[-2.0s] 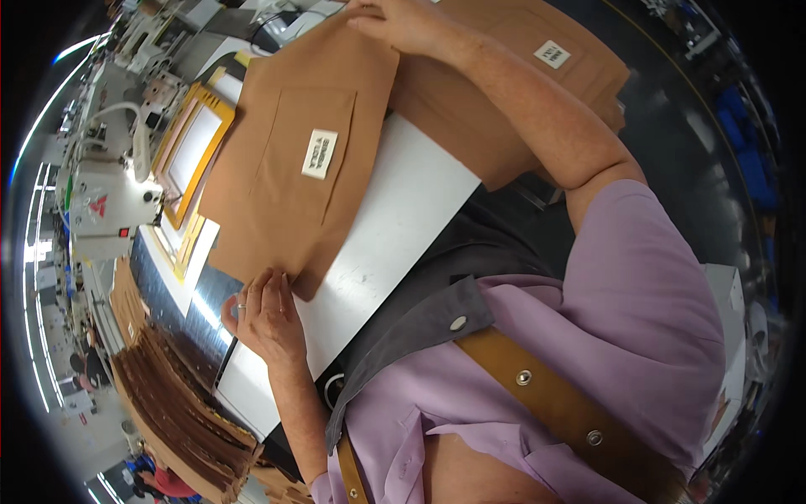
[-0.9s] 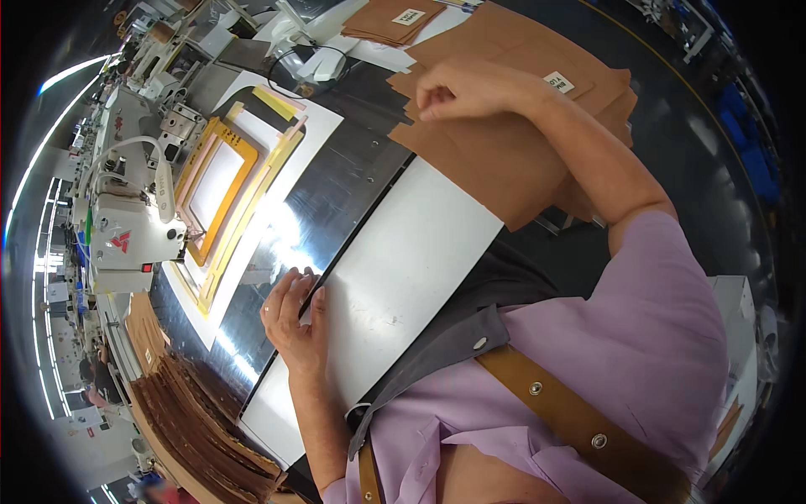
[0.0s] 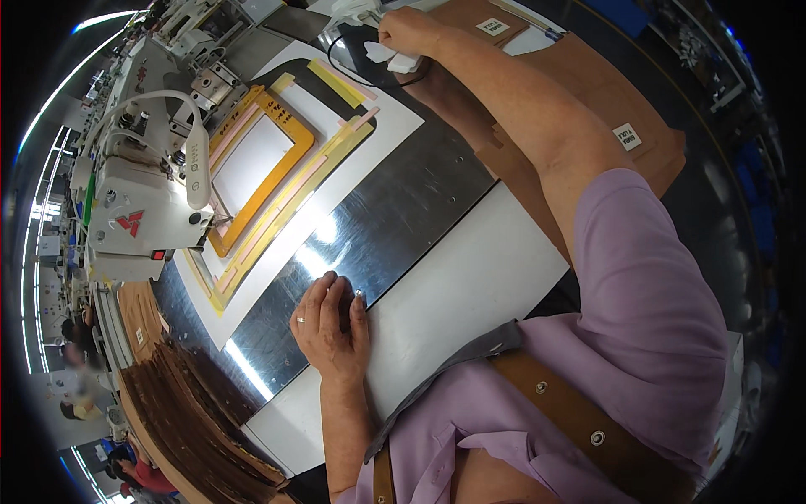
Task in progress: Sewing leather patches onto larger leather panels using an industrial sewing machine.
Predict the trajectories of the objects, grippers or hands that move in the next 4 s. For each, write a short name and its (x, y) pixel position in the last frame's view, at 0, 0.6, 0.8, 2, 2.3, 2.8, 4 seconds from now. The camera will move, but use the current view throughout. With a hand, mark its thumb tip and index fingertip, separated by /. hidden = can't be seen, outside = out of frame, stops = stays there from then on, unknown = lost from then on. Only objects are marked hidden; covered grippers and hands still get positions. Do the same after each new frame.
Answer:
large brown leather panel: hidden hidden hidden hidden (178, 482) (186, 495) (348, 288)
left hand: (354, 298)/(337, 283) (274, 217)/(277, 228) (250, 242)/(243, 249) (286, 232)/(243, 231) (140, 349)/(141, 360) (133, 431)/(135, 434) (275, 272)/(272, 262)
right hand: (382, 41)/(381, 40) (302, 213)/(297, 203) (318, 214)/(302, 177) (319, 193)/(317, 148) (348, 141)/(348, 97) (347, 161)/(336, 136) (361, 187)/(350, 186)

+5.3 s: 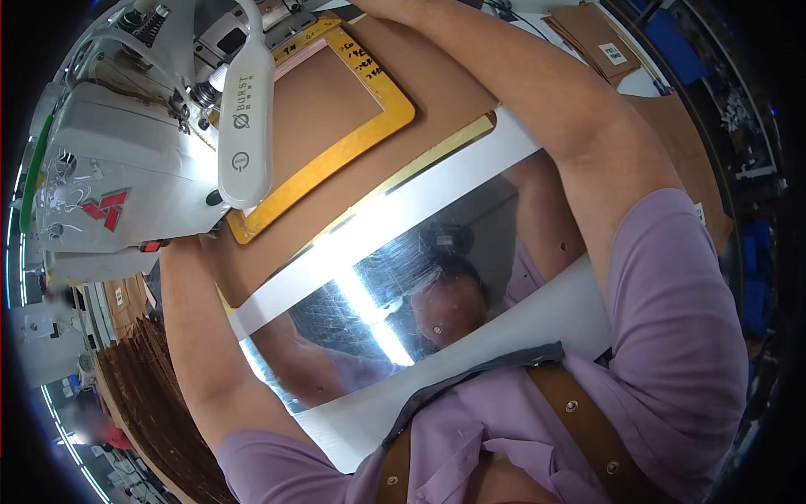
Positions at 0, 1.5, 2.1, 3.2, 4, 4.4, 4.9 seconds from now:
large brown leather panel: (321, 132) (315, 122) (320, 115) (316, 122) (318, 114) stops
left hand: (196, 197)/(183, 196) (275, 287)/(238, 259) (264, 289)/(231, 262) (252, 288)/(229, 272) (238, 288)/(225, 278) (243, 297)/(231, 290) (259, 298)/(250, 294)
right hand: outside (481, 125)/(469, 88) (498, 155)/(485, 98) (491, 147)/(484, 104) (593, 77)/(604, 79) (591, 64)/(600, 67) (594, 42)/(594, 42)

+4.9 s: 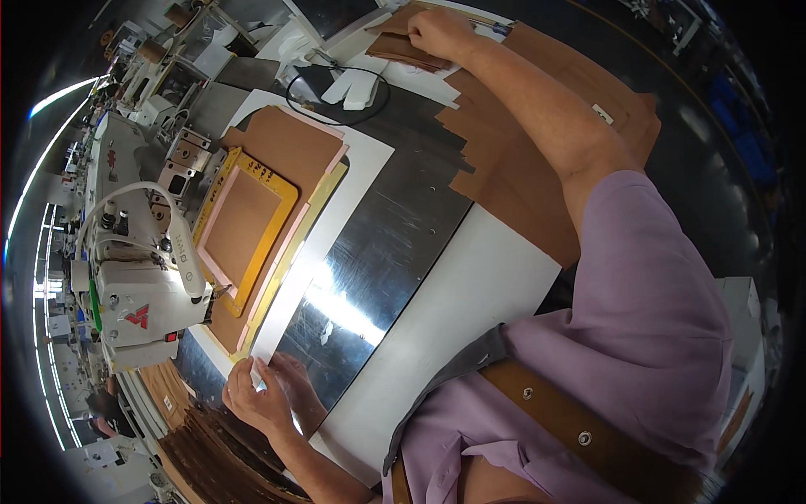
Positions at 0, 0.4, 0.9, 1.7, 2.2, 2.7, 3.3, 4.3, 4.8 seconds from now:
small brown patch with white label: (405, 28) (302, 238) (317, 256) (259, 230) (254, 233) (248, 226) (247, 224) (255, 255) (253, 261)
left hand: (257, 362)/(250, 361) (281, 267)/(264, 251) (249, 303)/(248, 301) (193, 279)/(193, 272) (198, 269)/(196, 260) (204, 263)/(201, 251) (213, 257)/(211, 244) (229, 303)/(219, 296) (271, 294)/(242, 281)
right hand: (411, 39)/(414, 38) (329, 262)/(325, 251) (260, 254)/(264, 245) (246, 178)/(248, 171) (249, 181)/(255, 171) (242, 161)/(247, 159) (246, 203)/(249, 181) (228, 254)/(214, 240) (228, 265)/(213, 235)

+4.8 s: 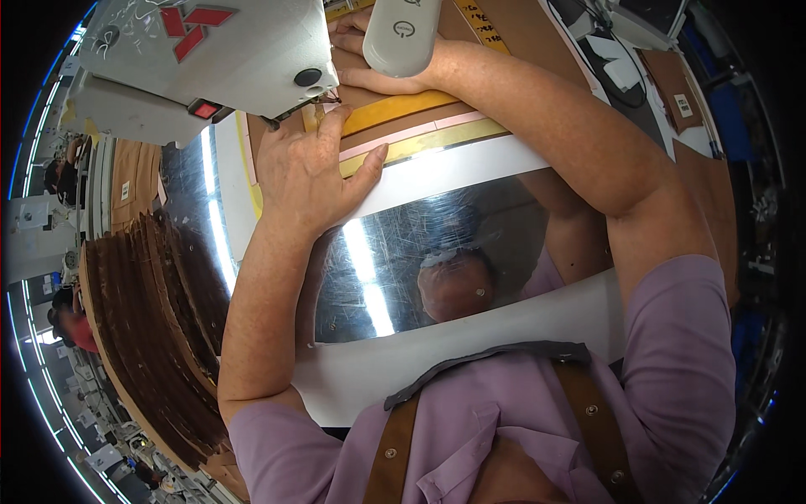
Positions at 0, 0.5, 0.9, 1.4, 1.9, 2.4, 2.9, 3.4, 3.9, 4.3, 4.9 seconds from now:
small brown patch with white label: (365, 96) (365, 95) (359, 95) (359, 93) (373, 93) (373, 92) (375, 88) (367, 87) (379, 86) (390, 99) (402, 126)
left hand: (376, 149)/(347, 108) (377, 147)/(344, 113) (377, 145)/(342, 114) (378, 144)/(338, 114) (388, 146)/(350, 109) (393, 146)/(358, 105) (403, 144)/(354, 102) (400, 136)/(354, 96) (398, 151)/(360, 110) (422, 185)/(371, 133) (430, 233)/(389, 183)
right hand: (331, 78)/(334, 36) (333, 91)/(335, 34) (334, 82)/(329, 36) (337, 95)/(333, 39) (338, 91)/(328, 42) (339, 94)/(334, 36) (335, 87)/(326, 42) (334, 85)/(331, 31) (336, 75)/(328, 36) (356, 83)/(335, 56) (381, 120)/(364, 89)

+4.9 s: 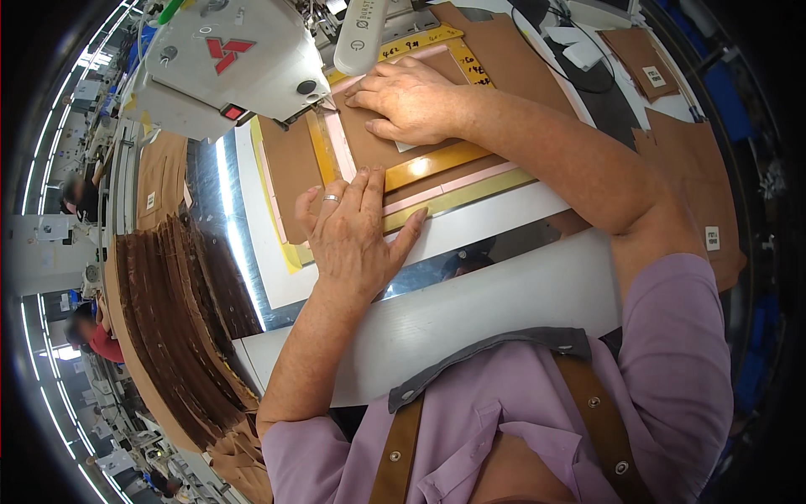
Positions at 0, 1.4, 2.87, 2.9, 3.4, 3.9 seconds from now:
small brown patch with white label: (390, 129) (408, 127) (364, 146) (361, 148) (340, 163) (325, 166)
left hand: (416, 212)/(378, 171) (386, 152)/(373, 118) (353, 174)/(330, 132) (354, 174)/(329, 132) (349, 172)/(333, 132) (345, 169)/(336, 129)
right hand: (371, 124)/(356, 100) (428, 138)/(432, 93) (403, 157)/(399, 110) (400, 159)/(397, 111) (370, 173)/(370, 128) (361, 173)/(355, 132)

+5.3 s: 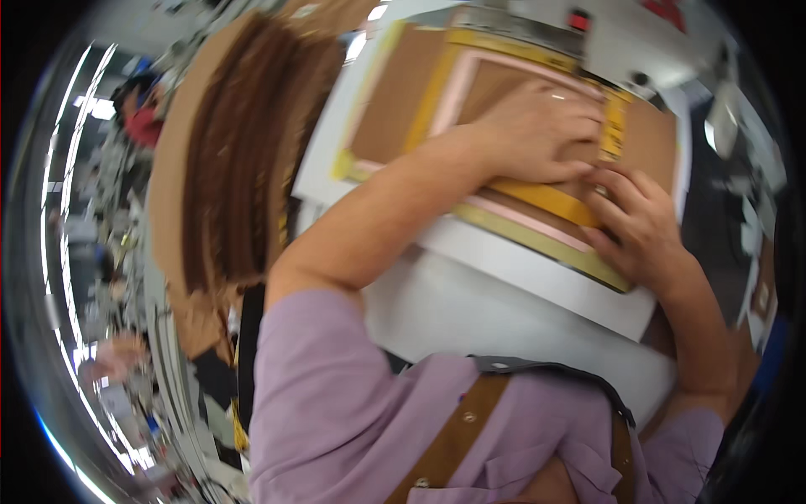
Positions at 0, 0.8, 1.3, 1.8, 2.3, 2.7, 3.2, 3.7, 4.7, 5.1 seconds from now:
small brown patch with white label: (523, 113) (497, 87) (553, 84) (555, 67) (548, 73) stops
left hand: (579, 169)/(588, 135) (574, 158)/(582, 139) (564, 156)/(577, 129) (571, 130)/(569, 103) (491, 97)/(477, 63) (472, 239)/(432, 172) (486, 216)/(443, 144) (485, 211)/(445, 143) stops
right hand: (592, 227)/(594, 199) (593, 189)/(589, 158) (589, 175)/(603, 144) (590, 138)/(601, 106) (583, 125)/(592, 96) (630, 112)/(635, 80) (684, 115)/(698, 98) (706, 138)/(718, 133) stops

